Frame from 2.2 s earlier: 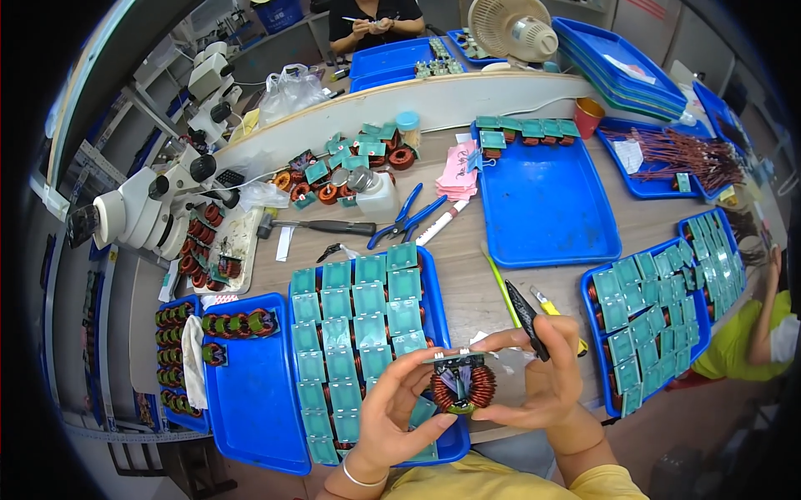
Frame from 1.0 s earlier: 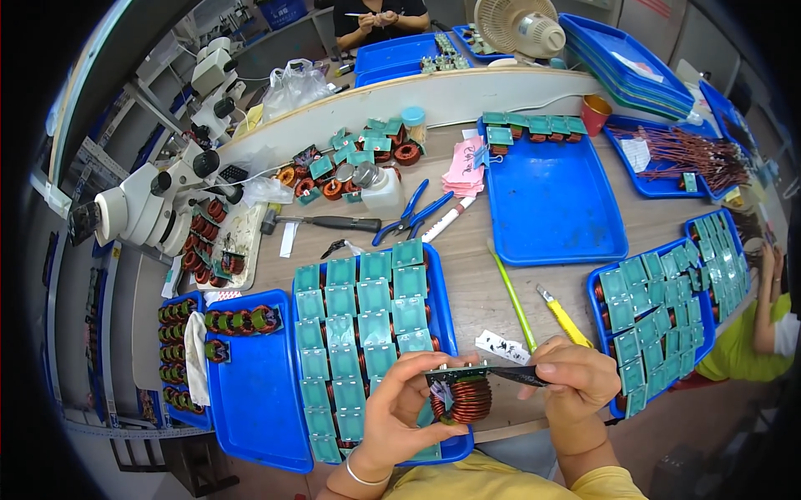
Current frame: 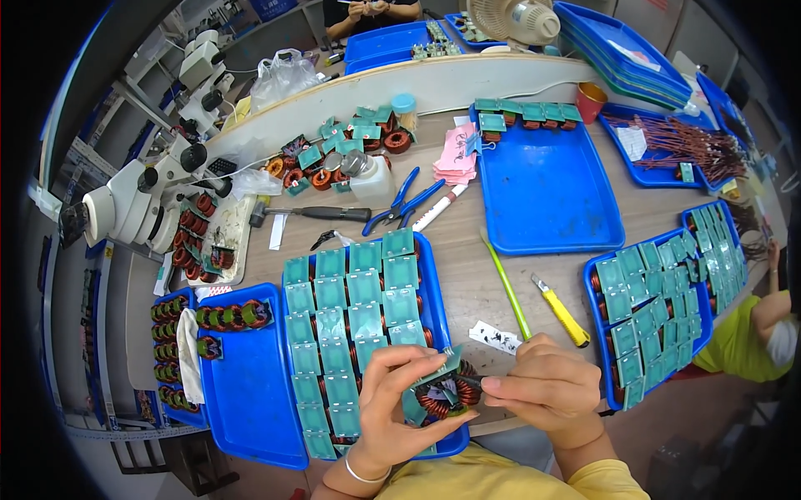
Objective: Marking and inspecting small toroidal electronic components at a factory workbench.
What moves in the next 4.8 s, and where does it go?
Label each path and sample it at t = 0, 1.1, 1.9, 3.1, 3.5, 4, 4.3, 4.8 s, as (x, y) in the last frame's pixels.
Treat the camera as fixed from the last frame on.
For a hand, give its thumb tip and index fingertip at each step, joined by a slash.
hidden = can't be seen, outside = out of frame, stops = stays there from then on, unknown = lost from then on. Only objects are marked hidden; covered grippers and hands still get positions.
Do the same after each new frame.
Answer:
black tweezers: (477, 384) (468, 380) (471, 377) (470, 379) (483, 370) (518, 330) (497, 331) (500, 321)
left hand: (473, 409)/(441, 358) (469, 403)/(435, 350) (473, 412)/(437, 358) (476, 418)/(433, 356) (469, 418)/(436, 355) (463, 434)/(432, 356) (458, 431)/(428, 358) (459, 426)/(432, 346)
right hand: (480, 403)/(487, 387) (477, 400)/(480, 387) (481, 395)/(481, 382) (482, 395)/(481, 385) (492, 386)/(500, 368) (505, 405)/(517, 317) (468, 425)/(496, 320) (464, 418)/(504, 306)

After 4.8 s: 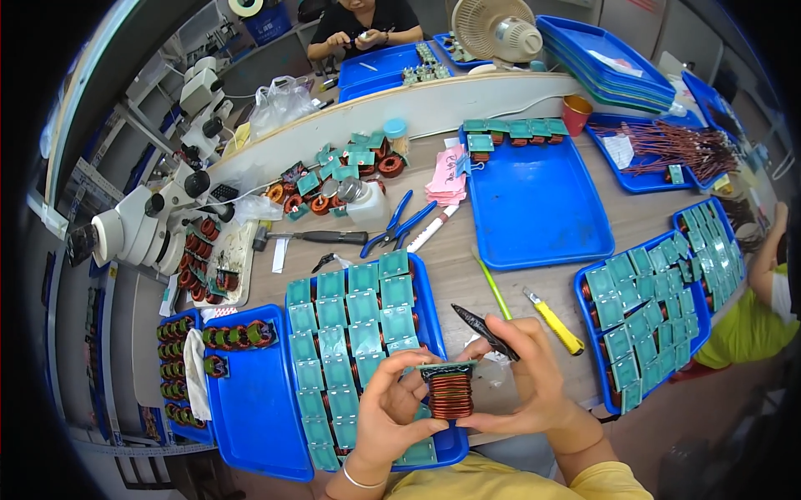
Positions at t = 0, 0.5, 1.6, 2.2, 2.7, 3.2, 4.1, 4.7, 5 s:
copper toroidal coil on green board: (449, 390) (440, 372) (232, 367) stops
black tweezers: (486, 332) (471, 311) (473, 266) (461, 279) (483, 311) (469, 330) (496, 335) (498, 364) (500, 370)
copper toroidal coil on green board: hidden hidden (419, 446) (429, 448) (440, 374) (436, 382) (446, 387) (453, 394) (453, 397)
left hand: (452, 432)/(425, 358) (446, 403)/(437, 367) (352, 438)/(328, 406) (427, 464)/(418, 433) (413, 385)/(414, 326) (395, 372)/(419, 352) (456, 418)/(423, 350) (453, 431)/(436, 352) (452, 435)/(432, 356)
right hand: (457, 424)/(487, 318) (443, 394)/(471, 291) (466, 295)/(471, 252) (459, 314)/(457, 267) (482, 394)/(484, 288) (452, 411)/(465, 320) (456, 419)/(494, 319) (447, 426)/(491, 362) (448, 431)/(488, 370)

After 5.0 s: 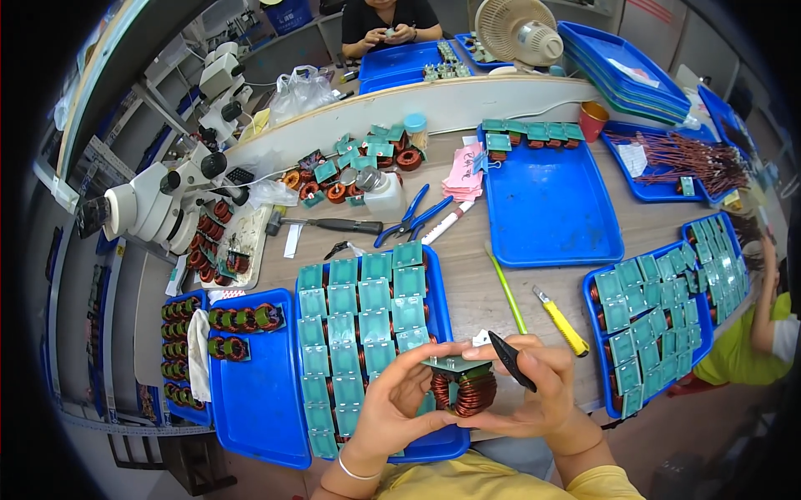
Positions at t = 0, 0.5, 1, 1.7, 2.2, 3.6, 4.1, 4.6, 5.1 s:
black tweezers: (512, 360) (504, 340) (475, 319) (484, 330) (493, 330) (502, 323) (575, 409) (640, 459) (619, 461)
copper toroidal coil on green board: (463, 385) (459, 384) (438, 383) (438, 384) (443, 388) (447, 384) (476, 454) (545, 495) (532, 491)
left hand: (459, 425)/(444, 344) (459, 427)/(436, 347) (460, 412)/(418, 351) (459, 415)/(422, 358) (459, 421)/(423, 357) (464, 421)/(428, 352) (479, 495)/(464, 407) outside/(552, 460) outside/(537, 462)
right hand: (456, 420)/(502, 358) (458, 416)/(503, 333) (457, 412)/(470, 306) (458, 412)/(476, 318) (458, 418)/(485, 319) (458, 421)/(500, 309) (467, 488)/(578, 401) outside/(642, 453) outside/(618, 464)

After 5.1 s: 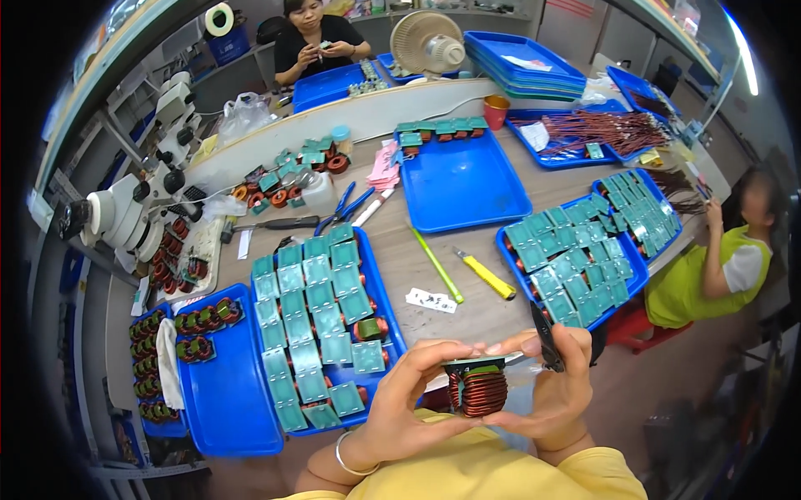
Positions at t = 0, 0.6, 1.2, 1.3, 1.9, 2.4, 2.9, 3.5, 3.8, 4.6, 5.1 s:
black tweezers: (547, 337) (447, 323) (435, 306) (434, 307) (429, 303) (436, 317) (439, 330) (413, 377) (390, 373) (385, 370) (385, 367)
copper toroidal coil on green board: (476, 386) (391, 376) (382, 371) (381, 372) (374, 369) (386, 378) (388, 374) (381, 374) (374, 375) stops
left hand: (480, 426)/(466, 349) (409, 415)/(383, 343) (411, 411)/(375, 337) (412, 412)/(375, 340) (401, 400)/(364, 329) (409, 417)/(374, 344) (404, 413)/(372, 346) (402, 411)/(369, 345) stops
right hand: (473, 416)/(540, 330) (399, 418)/(436, 305) (396, 400)/(424, 294) (396, 404)/(424, 294) (403, 413)/(422, 290) (408, 408)/(429, 303) (409, 403)/(427, 315) (416, 395)/(414, 368) (411, 389)/(395, 365) (402, 385)/(395, 370) unknown

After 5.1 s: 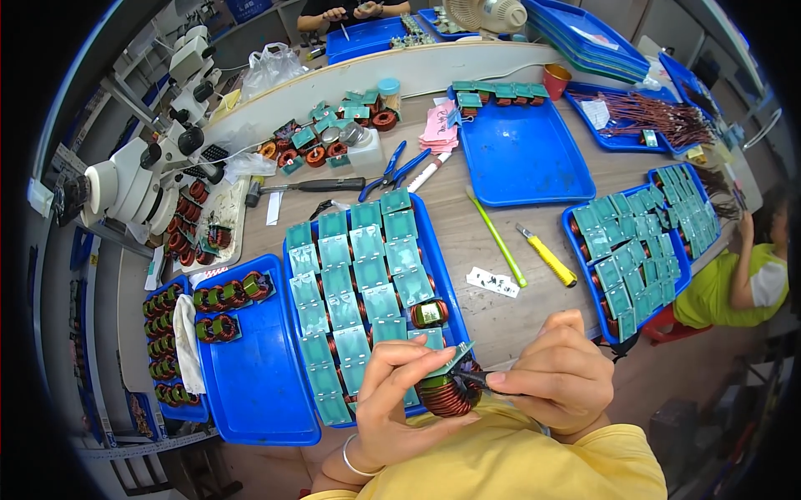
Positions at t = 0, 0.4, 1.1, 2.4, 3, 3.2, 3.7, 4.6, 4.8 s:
black tweezers: (476, 378) (477, 375) hidden (474, 377) (524, 340) (512, 322) stops
copper toroidal coil on green board: (449, 382) (451, 382) (450, 386) (450, 391) (461, 383) (468, 383) stops
left hand: (479, 417)/(448, 354) (477, 413)/(452, 354) (477, 419)/(448, 353) (479, 422)/(453, 355) (472, 420)/(445, 348) (471, 424)/(447, 349) (465, 430)/(437, 348) stops

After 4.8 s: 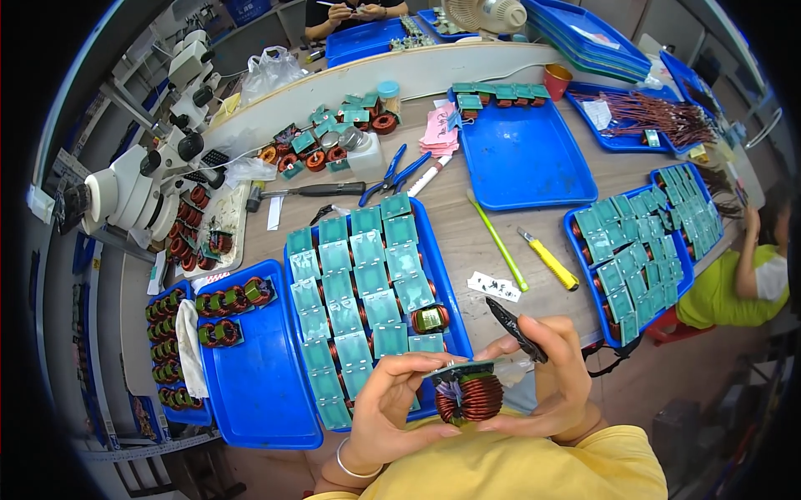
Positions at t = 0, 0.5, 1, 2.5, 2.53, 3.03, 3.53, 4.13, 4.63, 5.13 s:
black tweezers: (516, 330) (514, 351) (474, 394) (492, 328) (491, 327) (496, 337) (487, 330) (486, 334) (505, 342) (506, 356)
copper toroidal coil on green board: (468, 392) (450, 390) (448, 389) (461, 390) (461, 390) (458, 386) (448, 385) (446, 387) (454, 389) (454, 395)
left hand: (463, 437)/(436, 361) (471, 420)/(437, 363) (469, 415)/(438, 364) (469, 424)/(434, 361) (468, 424)/(434, 362) (467, 412)/(437, 355) (459, 418)/(411, 343) (465, 418)/(408, 360) (457, 420)/(429, 350) (456, 419)/(438, 363)
right hand: (475, 423)/(513, 320) (480, 430)/(507, 341) (488, 405)/(487, 389) (468, 426)/(487, 318) (469, 423)/(488, 319) (469, 413)/(498, 331) (469, 418)/(485, 321) (467, 415)/(483, 328) (468, 416)/(499, 335) (468, 416)/(502, 351)

